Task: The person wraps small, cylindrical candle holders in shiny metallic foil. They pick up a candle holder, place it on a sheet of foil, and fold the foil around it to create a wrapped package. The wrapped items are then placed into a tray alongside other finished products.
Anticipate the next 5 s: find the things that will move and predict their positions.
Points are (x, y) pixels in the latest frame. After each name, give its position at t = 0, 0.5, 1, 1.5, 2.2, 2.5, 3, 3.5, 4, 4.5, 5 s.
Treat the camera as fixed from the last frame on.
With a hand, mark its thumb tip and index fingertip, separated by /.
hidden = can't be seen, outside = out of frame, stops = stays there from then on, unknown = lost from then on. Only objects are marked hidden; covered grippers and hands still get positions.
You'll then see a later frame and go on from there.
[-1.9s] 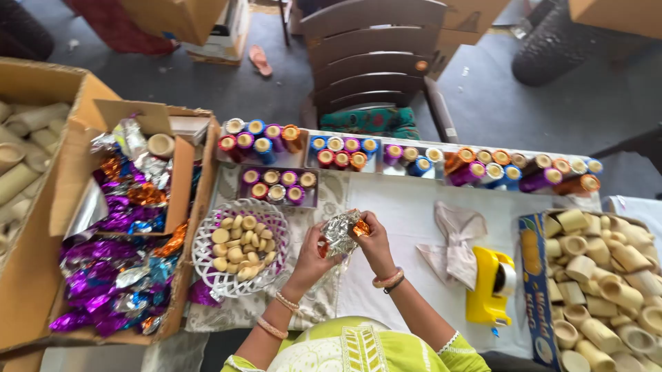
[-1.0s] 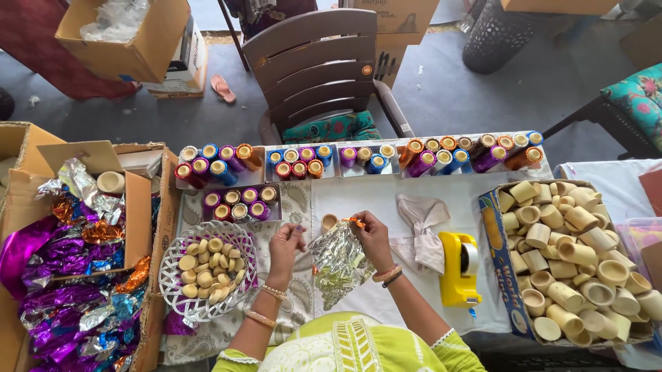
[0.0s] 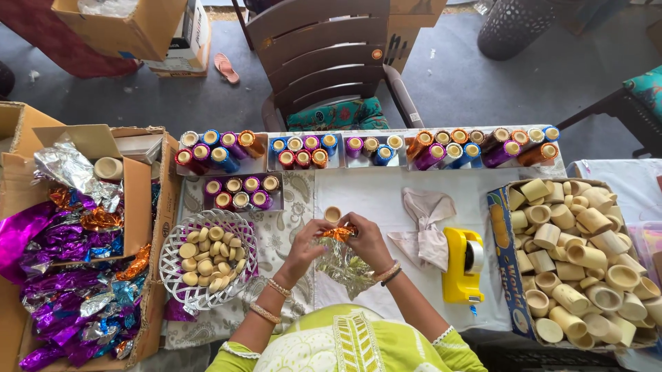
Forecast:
orange and silver foil sheet: (342, 260) (333, 257) (334, 248) (339, 254) (348, 260) (352, 222) (349, 229) (353, 218) (352, 229) (358, 225) (353, 221)
left hand: (327, 247)/(333, 228) (312, 221)/(312, 224) (327, 235)/(322, 231) (335, 240)/(333, 234) (336, 231)/(332, 217) (336, 220)/(331, 216) (346, 211)/(342, 207) (350, 224)/(346, 221) (319, 192)/(316, 184) (331, 230)/(333, 209) (322, 237)/(315, 204)
right hand: (342, 237)/(342, 224) (339, 238)/(344, 224) (337, 235)/(346, 233) (341, 230)/(345, 226) (342, 226)/(346, 219) (361, 205)/(365, 202) (350, 206)/(354, 202) (354, 202)/(359, 204) (372, 193)/(372, 192) (377, 192)/(378, 191) (388, 200)/(387, 197)

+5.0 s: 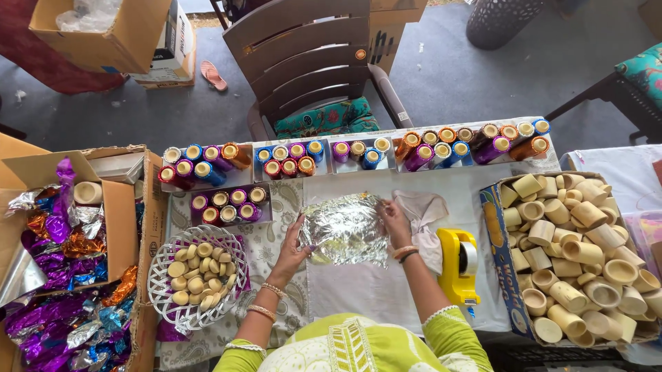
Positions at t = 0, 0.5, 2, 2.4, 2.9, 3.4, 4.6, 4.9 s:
orange and silver foil sheet: (344, 229) (344, 231) (329, 219) (327, 218) (323, 228) (349, 232) (332, 234) (332, 231)
left hand: (314, 248)/(304, 215) (319, 263)/(306, 226) (318, 257)/(299, 229) (317, 258)/(300, 227) (308, 267)/(291, 234) (313, 250)/(311, 235) (303, 226)/(288, 210) (344, 243)/(339, 218)
right hand: (379, 206)/(378, 202) (379, 211)/(385, 207) (378, 216)/(388, 200) (357, 228)/(352, 217) (348, 239)/(351, 212) (335, 264)/(322, 237) (351, 212)/(359, 205) (350, 212)/(355, 207)

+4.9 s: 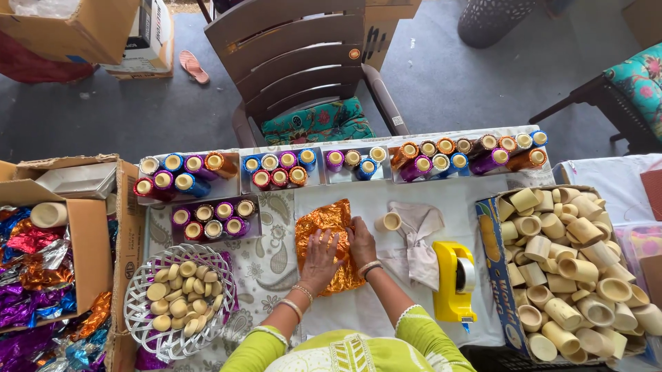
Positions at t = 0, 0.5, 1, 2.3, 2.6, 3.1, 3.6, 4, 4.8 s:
wooden cylindrical candle holder: (389, 222) (389, 222) (389, 222) (389, 222) (389, 222) (389, 222) (389, 222) (389, 222) (357, 229)
left hand: (339, 259)/(335, 234) (332, 267)/(327, 242) (324, 219)/(319, 205) (288, 205)/(293, 194) (330, 245)/(323, 220) (308, 236)/(292, 207) (322, 274)/(317, 236) stops
right hand: (347, 227)/(352, 223) (325, 238)/(329, 217) (316, 245)/(327, 216) (318, 243)/(328, 215) (324, 242)/(328, 216) (322, 249)/(327, 216) (354, 248)/(354, 231) (374, 244)/(376, 238) (350, 240)/(361, 221)

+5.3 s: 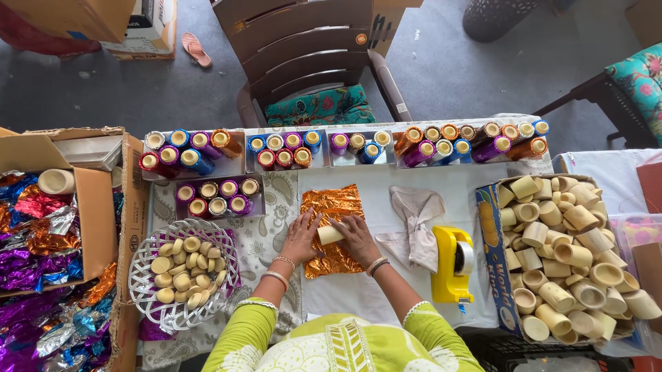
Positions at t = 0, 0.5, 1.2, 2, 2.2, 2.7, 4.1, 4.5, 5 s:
orange and silver foil sheet: (334, 230) (334, 230) (333, 229) (333, 212) (333, 211) (337, 212) (332, 212) stops
left hand: (322, 257)/(321, 213) (306, 226)/(311, 209) (336, 259)/(331, 251) (326, 233)/(323, 228) (326, 226)/(323, 225) (325, 216)/(322, 214) (330, 239)/(334, 219) (329, 240)/(333, 220) (312, 222)/(306, 214)
right hand: (338, 242)/(331, 219) (336, 241)/(336, 224) (337, 239)/(341, 223) (346, 234)/(342, 224) (346, 231)/(343, 223) (348, 229)/(348, 222) (355, 206)/(359, 204) (348, 223)/(347, 208) (339, 240)/(335, 220)

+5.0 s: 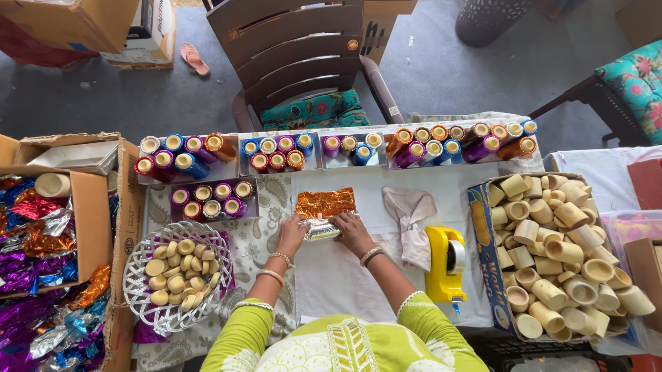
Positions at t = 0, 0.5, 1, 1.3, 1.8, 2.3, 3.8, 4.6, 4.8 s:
left hand: (308, 224)/(302, 215) (287, 217)/(288, 215) (327, 244)/(330, 223) (324, 244)/(332, 227) (324, 241)/(332, 223) (325, 241)/(330, 223) stops
right hand: (335, 240)/(330, 220) (333, 240)/(329, 220) (332, 238)/(333, 216) (343, 203)/(344, 199) (347, 188)/(348, 176) (341, 244)/(339, 220) stops

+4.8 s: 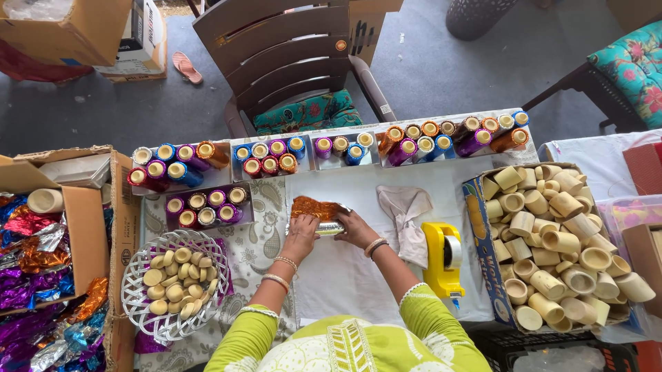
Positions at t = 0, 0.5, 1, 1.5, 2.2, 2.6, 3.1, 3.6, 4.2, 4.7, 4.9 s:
right hand: (336, 240)/(334, 219) (351, 208)/(343, 204) (465, 251)/(464, 248) (466, 277)/(467, 277) (468, 283)/(467, 281) (465, 290)/(469, 289) (465, 296)/(468, 295) (397, 283)/(399, 282) (331, 220)/(337, 211) stops

